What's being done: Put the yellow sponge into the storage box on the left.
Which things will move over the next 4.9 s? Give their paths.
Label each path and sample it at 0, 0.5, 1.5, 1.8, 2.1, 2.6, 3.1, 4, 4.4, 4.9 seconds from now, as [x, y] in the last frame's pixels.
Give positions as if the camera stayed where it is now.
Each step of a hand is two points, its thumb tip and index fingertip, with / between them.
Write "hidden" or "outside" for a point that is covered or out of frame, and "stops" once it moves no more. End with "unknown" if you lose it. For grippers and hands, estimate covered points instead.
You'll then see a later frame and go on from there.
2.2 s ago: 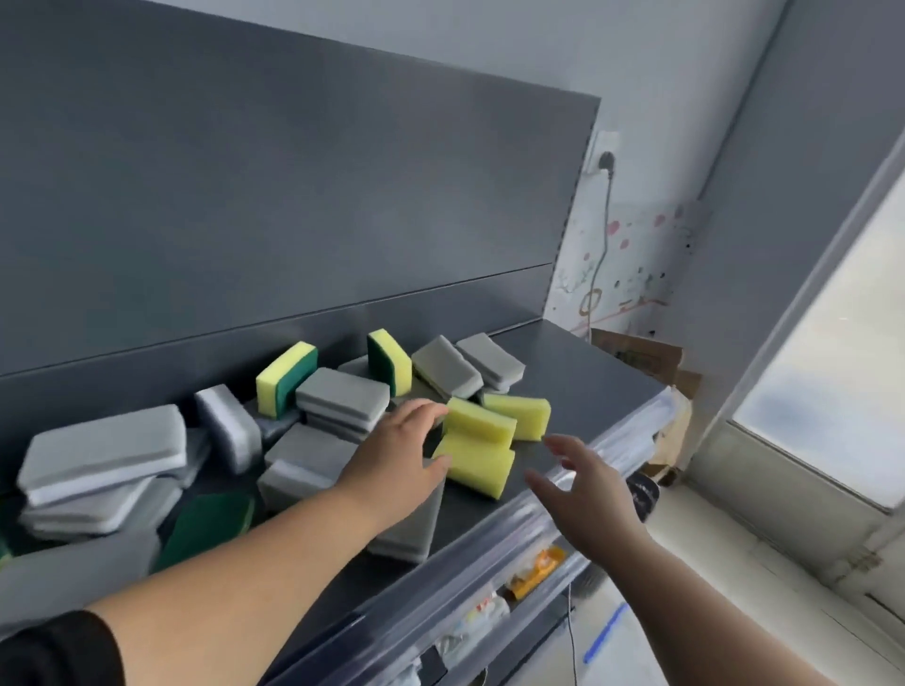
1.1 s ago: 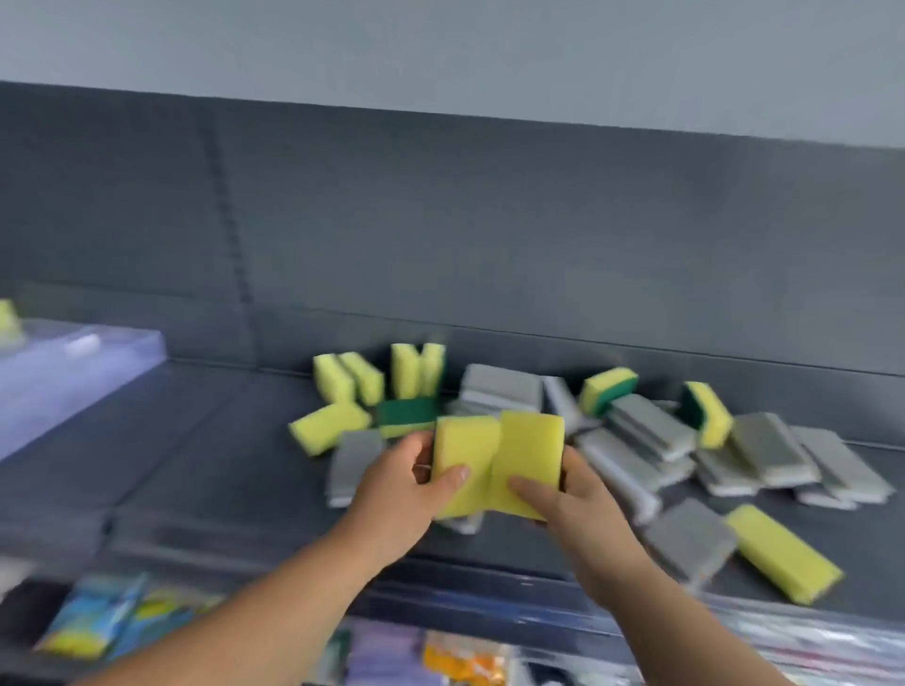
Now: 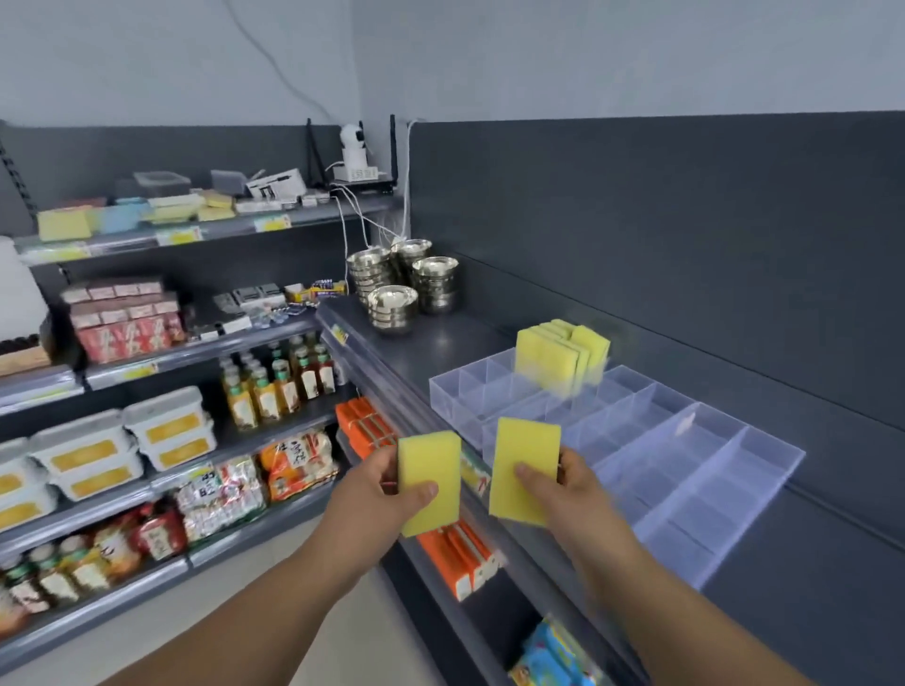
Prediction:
yellow sponge with green pad: [430, 481] [480, 328] [523, 346] stops
yellow sponge with green pad: [525, 470] [548, 361] [510, 362] stops
left hand: [434, 479]/[421, 447] [483, 328]/[480, 317] [510, 352]/[528, 333] [502, 348]/[522, 330] [499, 332]/[516, 314] outside unknown
right hand: [518, 460]/[528, 443] [557, 352]/[564, 346] [529, 365]/[533, 351] [513, 364]/[536, 342] [541, 385]/[557, 372] outside unknown

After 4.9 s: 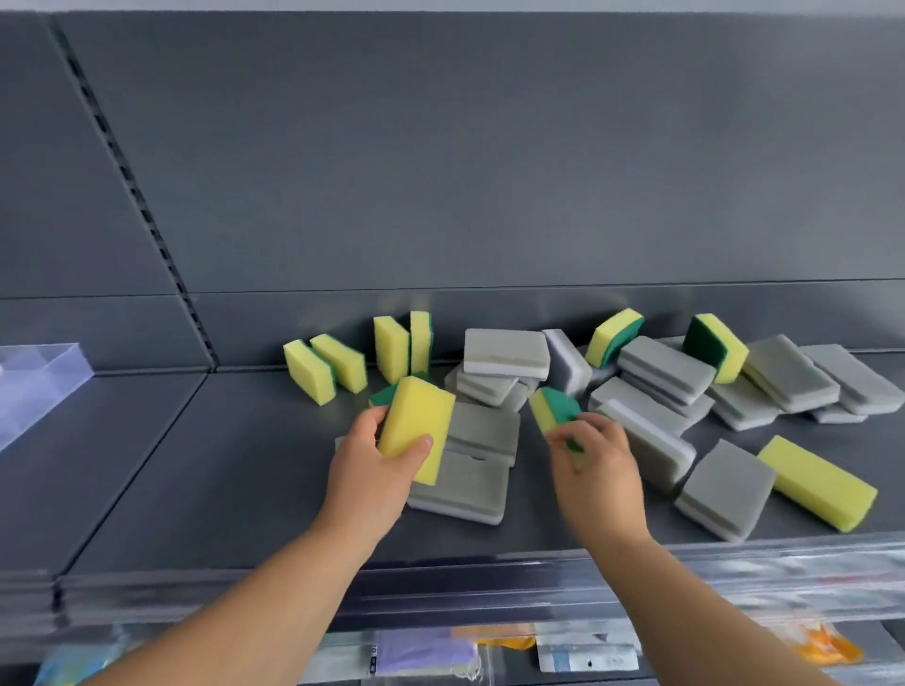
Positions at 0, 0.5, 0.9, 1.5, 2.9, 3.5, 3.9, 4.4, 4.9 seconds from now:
yellow sponge with green pad: [417, 427] [173, 490] outside outside outside outside stops
yellow sponge with green pad: [557, 417] [266, 489] outside outside outside outside stops
left hand: [425, 430]/[398, 401] [177, 499]/[145, 474] outside outside outside outside outside outside outside
right hand: [557, 442]/[548, 434] [265, 501]/[288, 496] outside outside outside outside outside outside outside

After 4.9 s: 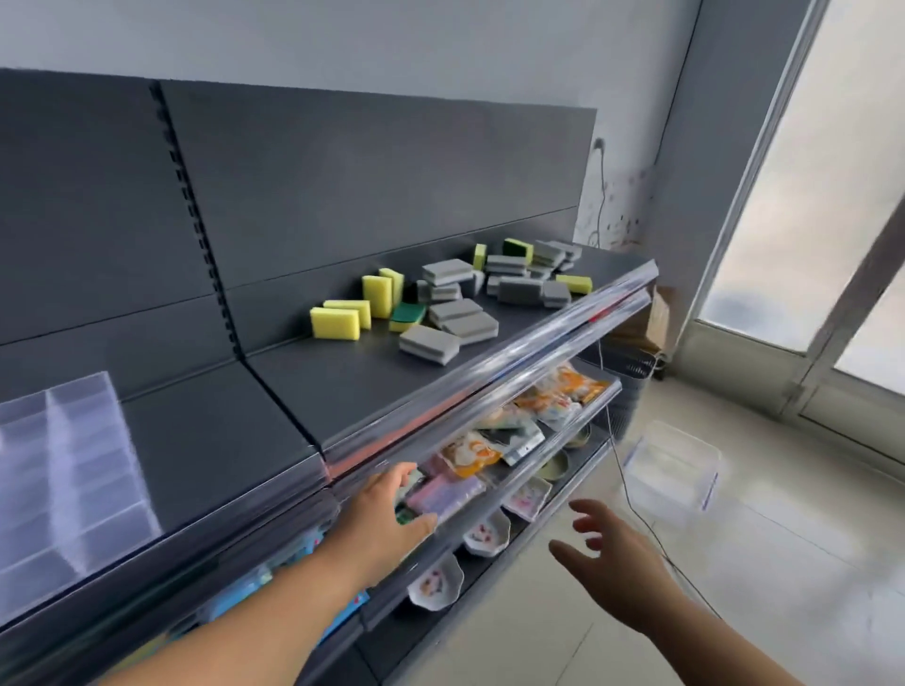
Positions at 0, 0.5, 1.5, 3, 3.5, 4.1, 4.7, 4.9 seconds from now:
yellow sponge with green pad: [335, 324] [335, 324] [331, 334] outside outside outside outside outside
yellow sponge with green pad: [376, 296] [376, 296] [378, 284] outside outside outside outside outside
left hand: [435, 515]/[420, 465] [408, 343]/[391, 324] [347, 326]/[325, 317] outside outside outside outside outside
right hand: [545, 543]/[563, 501] [492, 350]/[507, 326] [385, 290]/[371, 273] outside outside outside outside outside

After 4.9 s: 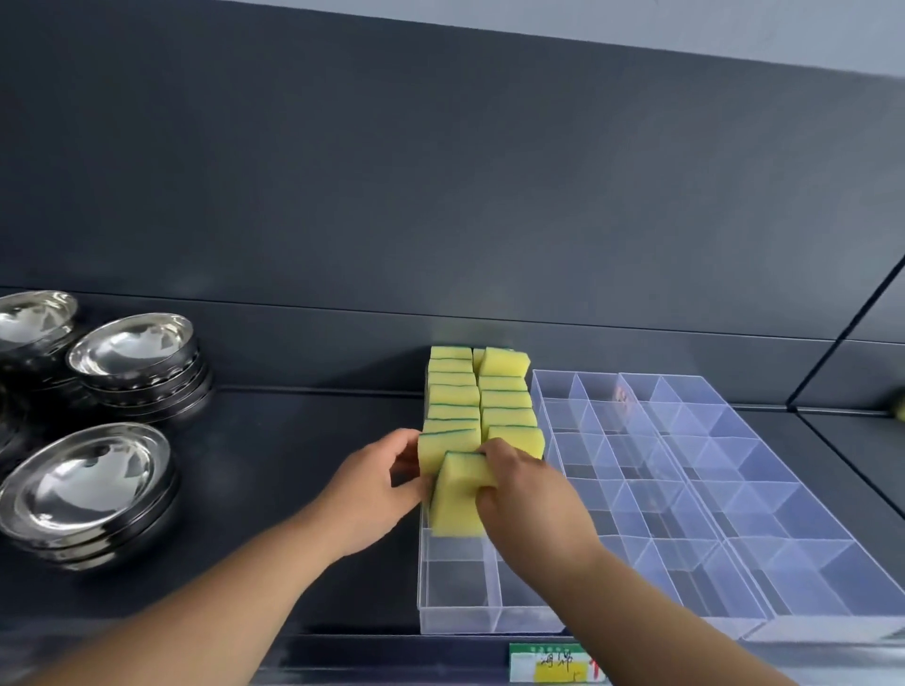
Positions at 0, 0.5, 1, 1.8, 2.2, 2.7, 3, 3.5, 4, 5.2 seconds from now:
yellow sponge with green pad: [443, 450] [463, 454] hidden hidden hidden hidden hidden hidden [457, 474] [457, 474]
yellow sponge with green pad: [460, 495] [462, 505] [478, 520] stops
yellow sponge with green pad: outside outside outside outside outside outside outside outside outside [541, 447]
yellow sponge with green pad: outside outside outside outside outside outside outside outside outside [640, 426]
left hand: [439, 476]/[445, 441] [424, 485]/[447, 446] [520, 512]/[526, 456] outside outside outside outside outside outside [546, 448]/[529, 403]
right hand: [496, 478]/[476, 450] [499, 490]/[483, 464] [642, 547]/[640, 486] outside outside outside outside outside outside [638, 426]/[641, 400]

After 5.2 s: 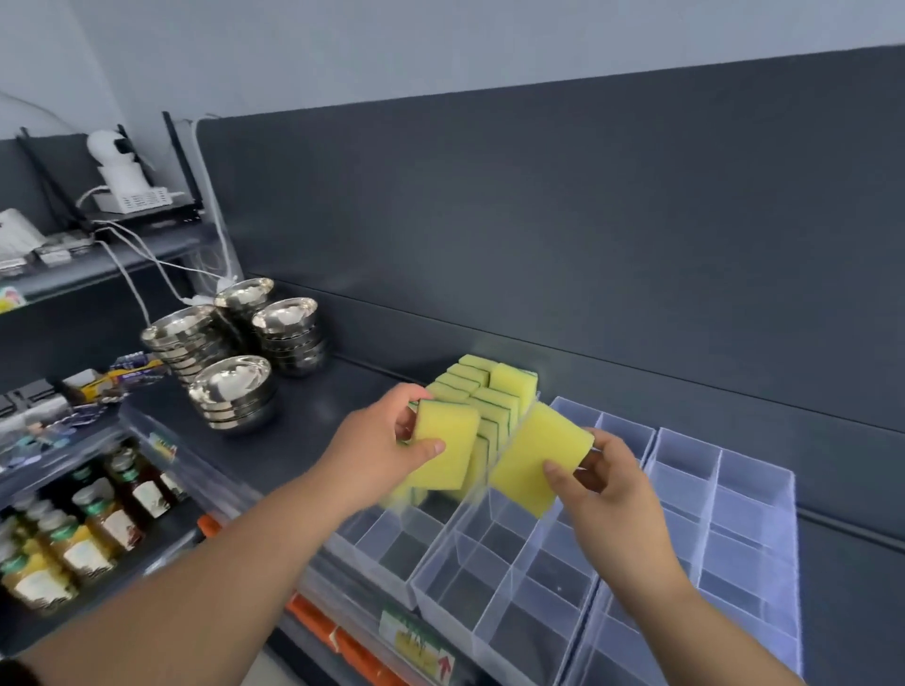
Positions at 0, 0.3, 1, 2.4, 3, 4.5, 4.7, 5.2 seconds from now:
yellow sponge with green pad: [540, 457] [549, 452] [446, 472] [433, 496] stops
left hand: [442, 445]/[439, 401] [458, 433]/[456, 395] [434, 449]/[451, 415] outside/[575, 644] unknown
right hand: [549, 460]/[565, 437] [557, 453]/[572, 428] [456, 475]/[477, 446] outside unknown

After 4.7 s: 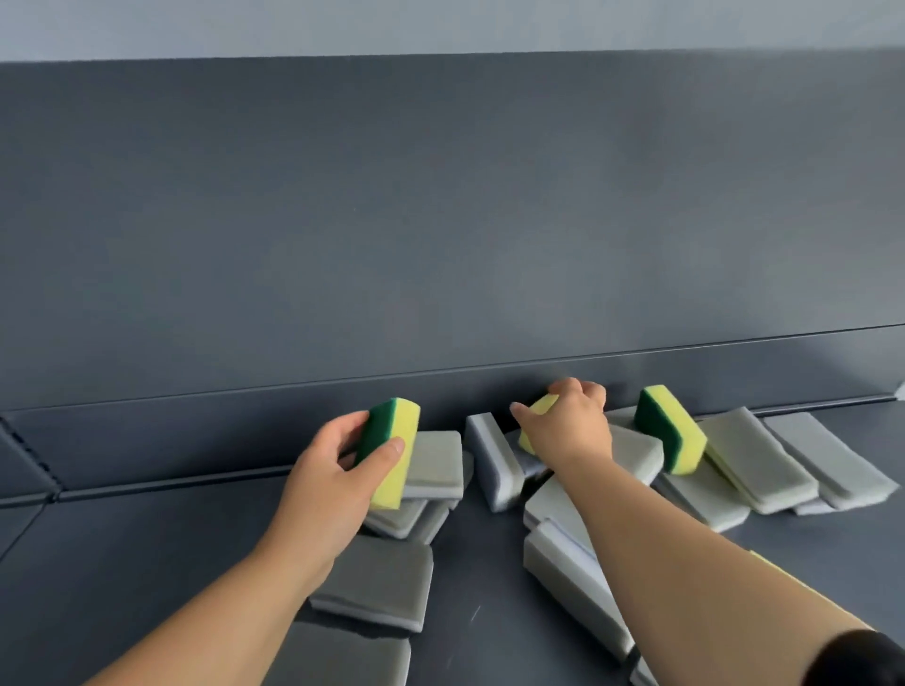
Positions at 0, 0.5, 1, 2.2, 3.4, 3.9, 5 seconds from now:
yellow sponge with green pad: [389, 450] [285, 464] outside outside outside outside hidden
yellow sponge with green pad: [537, 420] [489, 405] outside outside outside outside hidden
left hand: [394, 440]/[379, 406] [269, 448]/[273, 428] outside outside outside outside unknown
right hand: [516, 401]/[551, 388] [497, 402]/[530, 381] outside outside outside outside unknown

